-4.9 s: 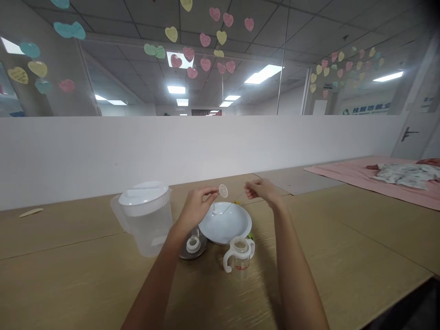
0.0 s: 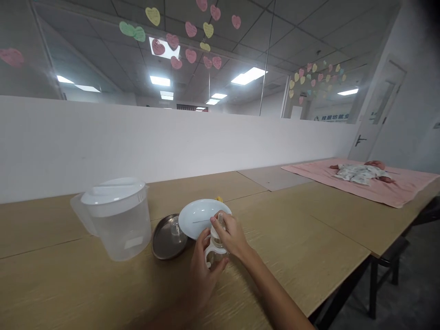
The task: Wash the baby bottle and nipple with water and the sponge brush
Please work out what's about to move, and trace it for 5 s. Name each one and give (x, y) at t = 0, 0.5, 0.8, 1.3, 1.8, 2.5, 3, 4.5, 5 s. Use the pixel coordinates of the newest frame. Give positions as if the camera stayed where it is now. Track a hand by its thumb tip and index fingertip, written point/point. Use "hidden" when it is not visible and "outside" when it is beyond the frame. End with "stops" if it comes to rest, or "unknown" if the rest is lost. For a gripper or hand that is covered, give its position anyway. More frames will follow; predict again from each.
clear baby bottle with white handles: (216, 252) (209, 253) (208, 255) (206, 257) (209, 256) (209, 258) (209, 256) (210, 261) (209, 264)
clear silicone nipple with straw: (220, 220) (214, 230) (213, 230) (211, 233) (211, 235) (213, 235) (212, 234) (214, 235) (214, 237)
white screw collar ring: (218, 229) (213, 239) (211, 239) (208, 242) (209, 241) (210, 245) stops
left hand: (223, 257)/(210, 231) (217, 254)/(204, 232) (217, 253)/(205, 234) (216, 252)/(205, 239) (211, 254)/(204, 240) (218, 256)/(210, 236) (219, 258)/(205, 233) (214, 264)/(208, 236) (173, 229)/(164, 215)
right hand: (212, 218)/(214, 227) (207, 235)/(206, 233) (215, 236)/(211, 224) (217, 250)/(209, 245) (209, 264)/(199, 258) (224, 233)/(218, 222) (218, 233)/(206, 235) (211, 247)/(214, 237) (210, 247)/(213, 239)

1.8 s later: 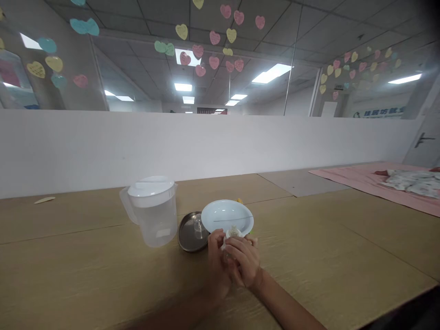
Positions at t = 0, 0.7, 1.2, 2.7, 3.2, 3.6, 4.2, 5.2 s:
clear dome bottle cap: (198, 229) (198, 229) (198, 229) (198, 229) (198, 229) (198, 227) (231, 226) (233, 231)
left hand: (234, 249)/(226, 235) (240, 252)/(232, 233) (241, 254)/(227, 229) (236, 259)/(230, 232) (197, 222)/(190, 208) (199, 229)/(201, 219) (233, 233)/(232, 216) (235, 237)/(234, 222)
right hand: (232, 257)/(223, 250) (246, 231)/(240, 220) (240, 230)/(228, 231) (233, 242)/(235, 233) (232, 243)/(235, 236) (231, 243)/(234, 236) (230, 245)/(240, 223) (232, 243)/(236, 220)

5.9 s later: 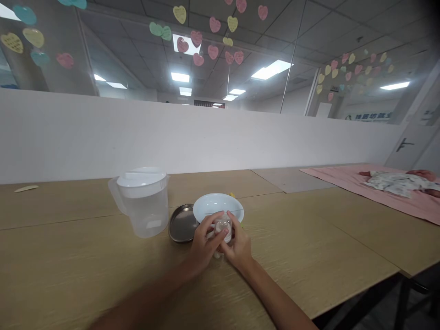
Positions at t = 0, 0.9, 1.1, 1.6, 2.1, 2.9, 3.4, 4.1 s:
clear dome bottle cap: (223, 225) (223, 226) (224, 226) (224, 226) (227, 226) (235, 225) (244, 227) (253, 219)
left hand: (227, 230)/(224, 214) (227, 229)/(225, 214) (227, 230)/(225, 215) (225, 231)/(224, 215) (226, 249)/(222, 223) (226, 253)/(225, 224) stops
right hand: (221, 236)/(228, 213) (220, 235)/(229, 212) (219, 236)/(228, 212) (220, 236)/(229, 213) (227, 235)/(230, 213) (231, 236)/(240, 216) (238, 240)/(249, 221) (242, 228)/(259, 215)

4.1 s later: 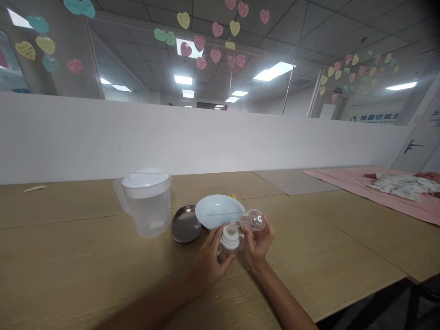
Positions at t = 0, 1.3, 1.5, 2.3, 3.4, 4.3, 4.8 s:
clear dome bottle cap: (255, 220) (233, 217) hidden hidden (231, 216) stops
right hand: (244, 229)/(260, 216) (234, 218)/(225, 219) (237, 217)/(226, 222) (228, 235)/(231, 218) (242, 229)/(244, 213) (242, 228)/(238, 216) (240, 233)/(239, 217)

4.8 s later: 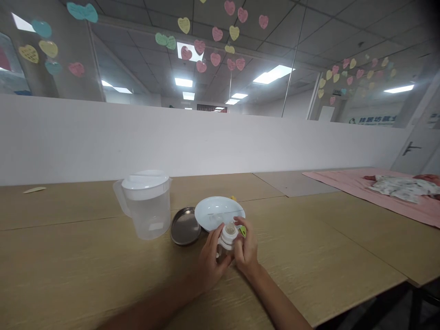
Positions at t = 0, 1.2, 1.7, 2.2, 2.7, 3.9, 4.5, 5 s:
clear silicone nipple with straw: (230, 228) (248, 192) (236, 189) (231, 204) (229, 207) (234, 200) (223, 202) (208, 208)
white screw collar ring: (230, 234) (245, 200) (237, 196) (231, 208) (229, 211) (235, 202) (226, 202) (235, 205)
left hand: (229, 254)/(224, 226) (231, 255)/(222, 225) (229, 257)/(224, 227) (230, 257)/(225, 227) (230, 256)/(225, 228) (231, 201)/(240, 198) (223, 200)/(229, 199) (211, 206)/(212, 211)
right hand: (239, 235)/(238, 219) (240, 203)/(249, 193) (233, 198)/(238, 191) (229, 211)/(231, 203) (227, 214)/(229, 205) (231, 208)/(238, 200) (225, 211)/(227, 197) (231, 208)/(236, 200)

